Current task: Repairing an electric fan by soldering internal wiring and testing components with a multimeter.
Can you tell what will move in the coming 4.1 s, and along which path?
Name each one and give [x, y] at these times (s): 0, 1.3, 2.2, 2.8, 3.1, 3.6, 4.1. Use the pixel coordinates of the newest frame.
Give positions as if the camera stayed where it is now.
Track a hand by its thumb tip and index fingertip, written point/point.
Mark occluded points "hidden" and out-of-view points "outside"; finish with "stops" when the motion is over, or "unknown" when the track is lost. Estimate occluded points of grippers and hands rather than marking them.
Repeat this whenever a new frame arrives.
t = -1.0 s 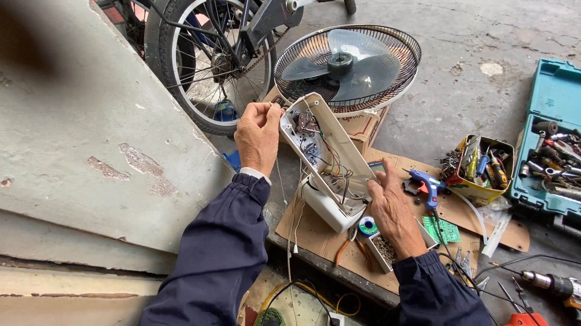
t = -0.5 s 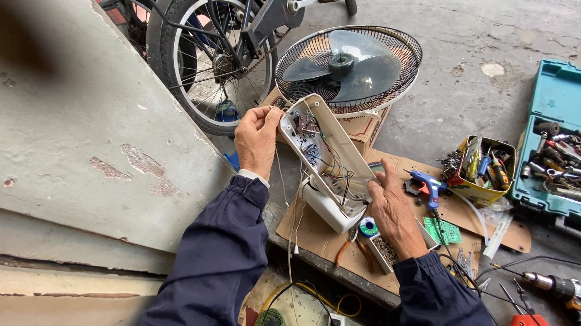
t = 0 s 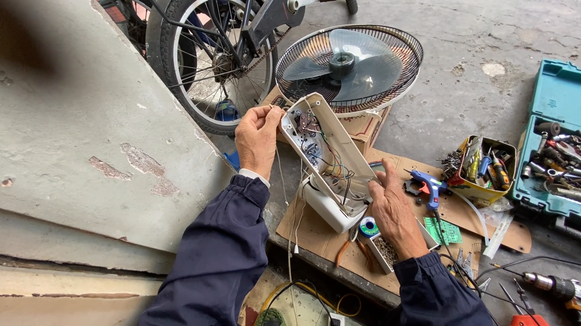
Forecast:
left hand: [280, 107]/[278, 109] [284, 108]/[282, 113] [284, 107]/[281, 114] [284, 108]/[280, 115] [283, 105]/[281, 110] [278, 108]/[294, 121] [280, 112]/[282, 108]
right hand: [369, 186]/[381, 160] [370, 186]/[382, 161] [371, 185]/[384, 161] [372, 185]/[385, 161] [372, 186]/[385, 160] [374, 186]/[385, 161] [391, 153]/[392, 137]

